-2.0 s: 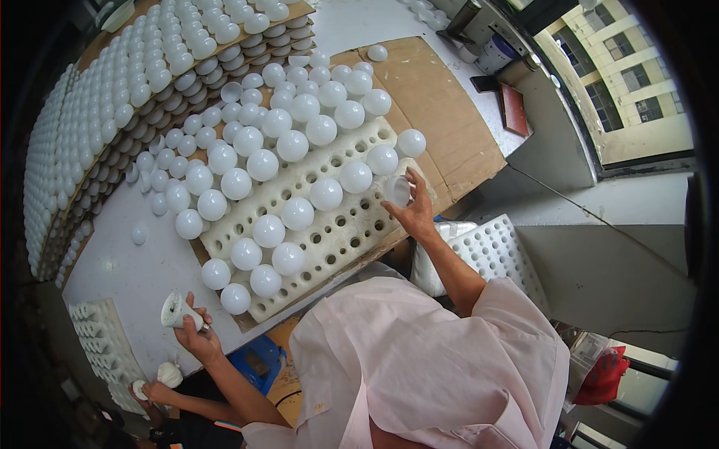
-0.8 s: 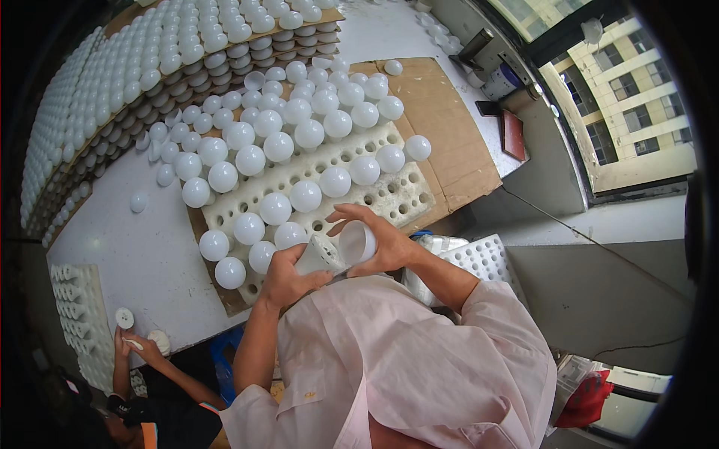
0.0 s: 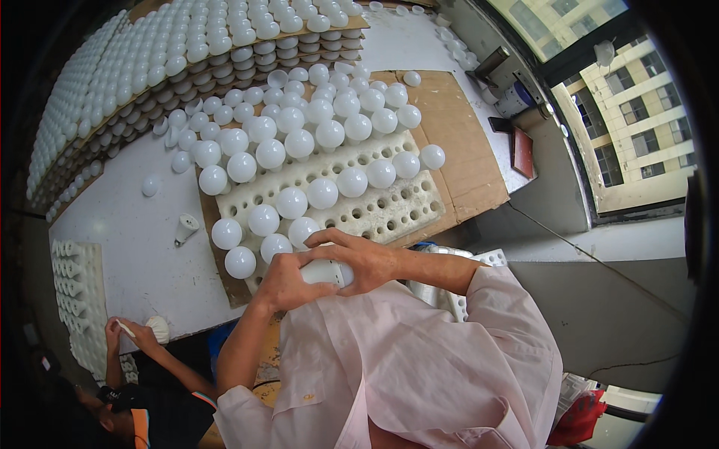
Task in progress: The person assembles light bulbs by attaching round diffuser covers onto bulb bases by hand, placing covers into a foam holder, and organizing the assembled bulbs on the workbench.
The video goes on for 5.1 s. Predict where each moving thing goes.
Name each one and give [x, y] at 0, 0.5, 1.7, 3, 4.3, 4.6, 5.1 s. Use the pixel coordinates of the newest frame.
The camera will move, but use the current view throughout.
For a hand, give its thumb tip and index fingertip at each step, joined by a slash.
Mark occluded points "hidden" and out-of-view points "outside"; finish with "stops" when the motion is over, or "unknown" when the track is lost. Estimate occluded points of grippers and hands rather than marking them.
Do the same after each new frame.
white LED bulb base: [320, 273] [315, 277] [312, 270] [337, 218] hidden hidden hidden
round white diffuser cover: [345, 273] [342, 277] [337, 269] [354, 213] [334, 222] stops
white LED bulb base: [187, 228] [187, 228] [187, 228] [187, 228] [192, 235] [218, 266] [321, 187]
round white diffuser cover: hidden hidden hidden hidden hidden [396, 93] [445, 105]
left hand: [332, 291]/[327, 259] [325, 295]/[320, 267] [327, 290]/[316, 262] [205, 257]/[211, 250] [166, 259]/[167, 250] [188, 309]/[172, 297] [268, 272]/[240, 252]
right hand: [337, 292]/[306, 258] [335, 292]/[301, 262] [328, 290]/[300, 255] [345, 235]/[354, 192] [430, 116]/[434, 106] [399, 103]/[395, 80] [448, 102]/[448, 99]

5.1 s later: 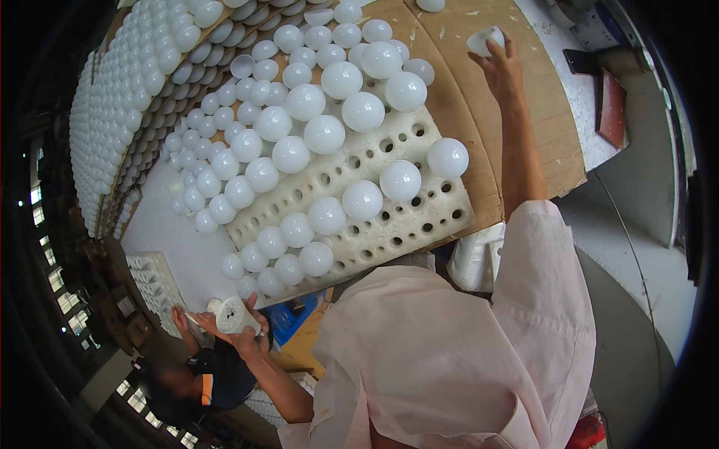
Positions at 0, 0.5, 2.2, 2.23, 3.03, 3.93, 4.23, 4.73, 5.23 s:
white LED bulb base: [236, 317] [296, 349] [223, 382] [223, 383] [219, 381] [224, 378] [230, 370] hidden hidden
round white diffuser cover: [485, 43] [383, 249] [299, 316] [300, 317] [298, 318] [288, 297] [300, 288] [348, 245] [348, 245]
white LED bulb base: hidden hidden [172, 366] [172, 366] [172, 366] [172, 366] [172, 366] [172, 366] [186, 276]
left hand: [249, 329]/[236, 298] [323, 307]/[325, 276] [296, 334]/[293, 308] [297, 334]/[292, 307] [296, 330]/[294, 304] [268, 290]/[300, 289] [263, 291]/[291, 287] [224, 273]/[224, 269] [230, 233]/[217, 223]
right hand: [486, 40]/[491, 29] [386, 283]/[369, 217] [304, 326]/[272, 302] [304, 325]/[271, 303] [308, 319]/[269, 314] [289, 318]/[270, 280] [303, 300]/[292, 263] [382, 246]/[378, 226] [406, 250]/[403, 234]

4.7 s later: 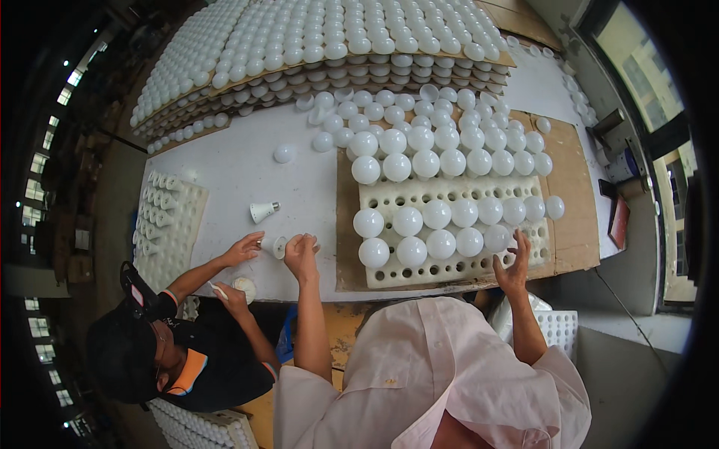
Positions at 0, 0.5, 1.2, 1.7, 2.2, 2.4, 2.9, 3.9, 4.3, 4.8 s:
white LED bulb base: [276, 246] [317, 201] [283, 281] [322, 338] [341, 283] [378, 251] [452, 255] [456, 277] [451, 280] [450, 287]
round white diffuser cover: [543, 125] [543, 125] [543, 125] [537, 131] [572, 177] [581, 190] [565, 235] [497, 263] [480, 277] [471, 292]
left hand: [309, 237]/[306, 235] [313, 212]/[309, 194] [288, 271]/[290, 268] [335, 318]/[322, 313] [359, 274]/[345, 264] [395, 255]/[383, 240] [457, 279]/[461, 250] [459, 303]/[462, 274] [458, 303]/[456, 279] [458, 307]/[455, 285]
right hand: [498, 258]/[517, 232] [506, 271]/[517, 251] [552, 162]/[561, 150] [536, 142]/[537, 122] [558, 186]/[570, 173] [568, 198]/[579, 185] [555, 254]/[557, 211] [488, 294]/[476, 245] [468, 307]/[461, 259] [457, 305]/[453, 276]

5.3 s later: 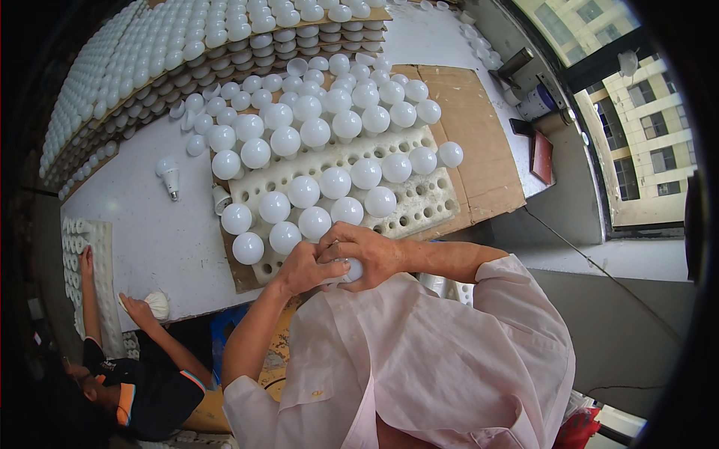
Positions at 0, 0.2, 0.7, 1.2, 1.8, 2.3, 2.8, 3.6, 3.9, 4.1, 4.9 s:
white LED bulb base: [334, 274] [343, 274] [375, 242] hidden hidden hidden hidden hidden hidden hidden hidden
round white diffuser cover: [353, 269] [359, 269] [398, 225] [411, 196] [406, 191] stops
white LED bulb base: [220, 199] [220, 199] [220, 199] [220, 199] [220, 199] [220, 199] [220, 199] [220, 199] [175, 203] [176, 193] [349, 229]
round white diffuser cover: hidden hidden hidden hidden hidden [428, 117] [427, 116] [483, 158] [481, 232] [481, 234] [392, 196]
left hand: [345, 267]/[343, 264] [353, 266]/[347, 267] [363, 227]/[378, 234] [339, 268]/[335, 263] [279, 289]/[241, 271] [262, 284]/[246, 271] [261, 306]/[245, 293] [189, 202]/[197, 213] [181, 193]/[197, 203] [192, 180]/[194, 200] [355, 251]/[353, 229]
right hand: [343, 283]/[324, 263] [350, 281]/[339, 263] [389, 252]/[393, 203] [426, 206]/[425, 176] [439, 237]/[440, 199] [439, 224]/[436, 203] [430, 137]/[436, 114] [493, 159]/[482, 149] [485, 231]/[487, 216] [481, 240]/[486, 216] [412, 196]/[368, 185]

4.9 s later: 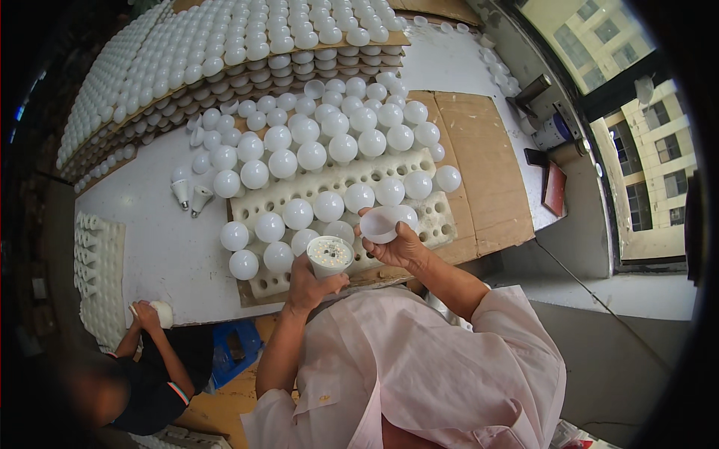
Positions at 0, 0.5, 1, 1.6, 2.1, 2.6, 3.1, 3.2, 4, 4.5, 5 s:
white LED bulb base: [329, 256] [332, 259] [325, 274] [320, 285] [322, 286] [316, 292] [311, 298] [307, 301] [307, 272] [306, 278] [310, 280]
round white diffuser cover: [380, 224] [371, 240] [352, 267] [338, 283] [339, 289] [330, 271] [318, 282] [315, 286] [318, 257] [317, 263] [321, 264]
left hand: [341, 276]/[342, 254] [343, 280]/[344, 263] [332, 297]/[330, 271] [329, 306]/[324, 284] [340, 298]/[330, 281] [325, 270]/[334, 266] [292, 272]/[325, 283] [302, 284]/[333, 292] [317, 291]/[300, 264] [316, 295]/[301, 271] [320, 295]/[307, 271]
right hand: [402, 226]/[362, 211] [394, 234]/[351, 226] [360, 283]/[334, 249] [343, 310]/[323, 267] [333, 300]/[314, 273] [327, 295]/[316, 256] [333, 308]/[299, 268] [337, 309]/[308, 269] [322, 289]/[306, 242] [324, 294]/[302, 248] [328, 298]/[308, 251]

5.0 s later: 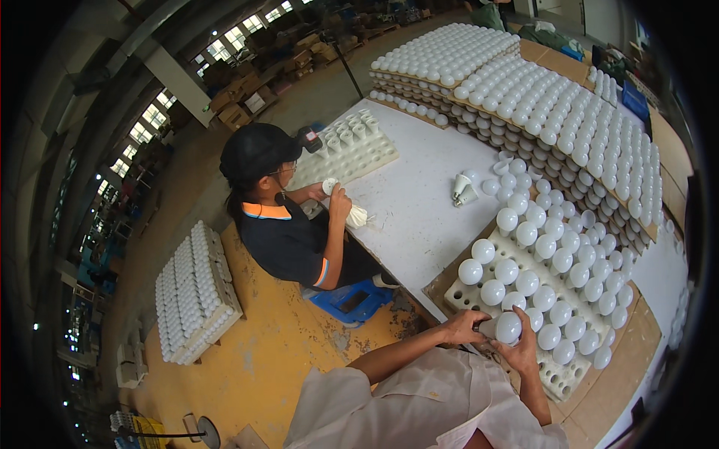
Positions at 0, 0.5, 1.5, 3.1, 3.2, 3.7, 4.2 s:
white LED bulb base: [488, 328] [519, 346] hidden hidden hidden hidden hidden
round white diffuser cover: [508, 327] [533, 356] [578, 361] stops
white LED bulb base: [466, 195] [466, 195] [466, 195] [487, 249] [504, 286] [509, 324] [497, 323]
round white diffuser cover: hidden hidden [603, 337] [563, 338] [557, 335] [535, 337] [513, 336]
left hand: [482, 342]/[491, 321] [479, 339]/[489, 325] [455, 323]/[456, 315] [486, 261]/[497, 249] [500, 305]/[511, 293] [500, 342]/[512, 326] [484, 340]/[500, 327]
right hand: [490, 347]/[515, 311] [511, 365]/[545, 338] [597, 341]/[611, 329] [548, 349]/[571, 324] [545, 346]/[564, 319] [524, 354]/[538, 320] [500, 353]/[515, 319]

